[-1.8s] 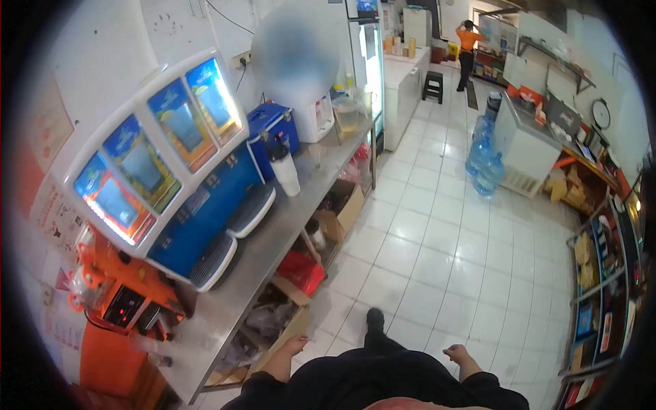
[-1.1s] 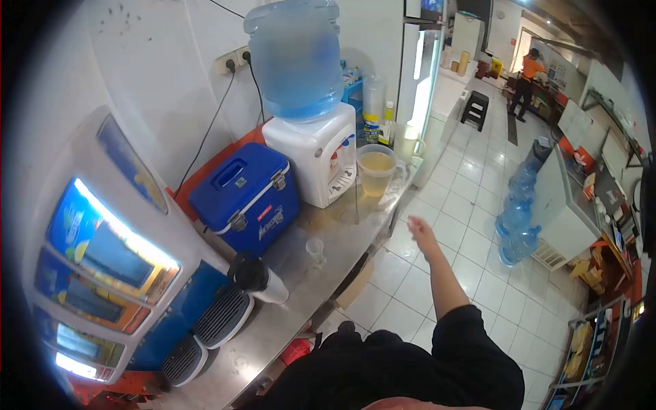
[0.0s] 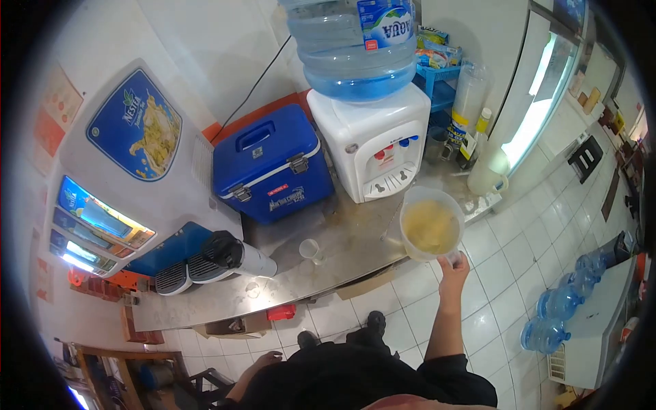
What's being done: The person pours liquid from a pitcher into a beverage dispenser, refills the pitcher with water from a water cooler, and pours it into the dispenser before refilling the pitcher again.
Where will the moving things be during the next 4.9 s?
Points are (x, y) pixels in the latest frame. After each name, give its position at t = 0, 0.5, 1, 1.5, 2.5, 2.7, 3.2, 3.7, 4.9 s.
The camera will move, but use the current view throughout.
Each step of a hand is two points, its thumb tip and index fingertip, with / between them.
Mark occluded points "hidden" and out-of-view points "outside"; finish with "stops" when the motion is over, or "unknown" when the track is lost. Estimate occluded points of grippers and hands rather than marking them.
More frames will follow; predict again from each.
clear plastic measuring pitcher: (429, 224) (306, 314) (128, 318) (72, 280) (42, 236) (40, 226) (36, 202) (38, 186) (42, 173)
left hand: (280, 358)/(280, 354) (229, 343)/(229, 315) (130, 363)/(99, 315) (81, 319)/(58, 284) (44, 270)/(36, 233) (42, 261)/(38, 225) (31, 248)/(34, 216) (30, 235)/(41, 204) (31, 235)/(40, 208)
right hand: (437, 256)/(447, 253) (302, 373)/(324, 365) (102, 374)/(110, 360) unknown

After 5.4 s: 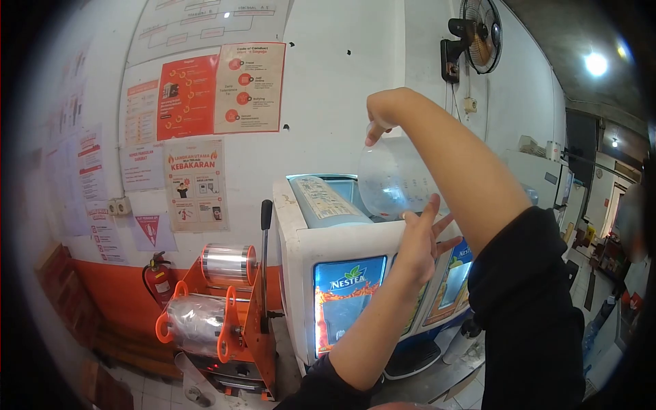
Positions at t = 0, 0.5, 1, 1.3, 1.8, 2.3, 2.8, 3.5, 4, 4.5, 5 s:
clear plastic measuring pitcher: (398, 178) (428, 168) (552, 305) (533, 357) (527, 319) (526, 297) (522, 294) (534, 296) (532, 296) (527, 294) (510, 298)
long metal stirring spoon: hidden hidden hidden hidden hidden hidden (494, 321) (512, 277) hidden hidden hidden
left hand: (438, 200)/(429, 198) (433, 208)/(431, 201) (532, 334)/(527, 310) (522, 359)/(514, 362) (518, 319)/(513, 320) (500, 323)/(495, 323) (492, 332)/(488, 333) (512, 280)/(513, 283) (517, 279)/(514, 277) (496, 309)/(493, 307) (513, 286)/(512, 280)
right hand: (371, 144)/(386, 131) (393, 134)/(399, 111) (582, 299)/(585, 290) (547, 360)/(548, 358) (536, 326)/(536, 327) (534, 299)/(534, 300) (531, 295)/(529, 295) (543, 301)/(543, 301) (540, 300)/(540, 301) (536, 298)/(536, 297) (517, 300)/(517, 300)

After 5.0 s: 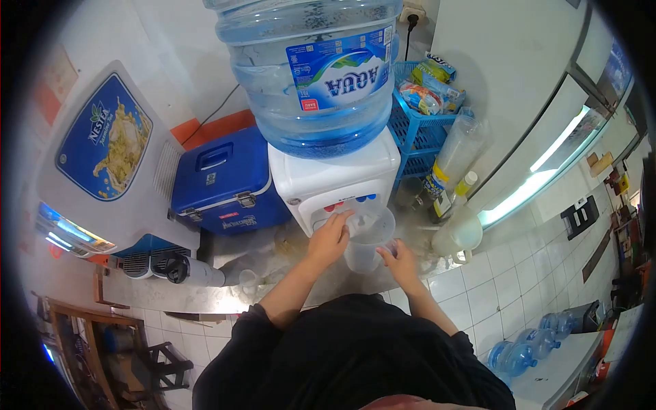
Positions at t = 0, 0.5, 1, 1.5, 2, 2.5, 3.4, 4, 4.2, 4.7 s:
left hand: (347, 229)/(350, 212) (360, 222)/(372, 201) (363, 230)/(369, 208) stops

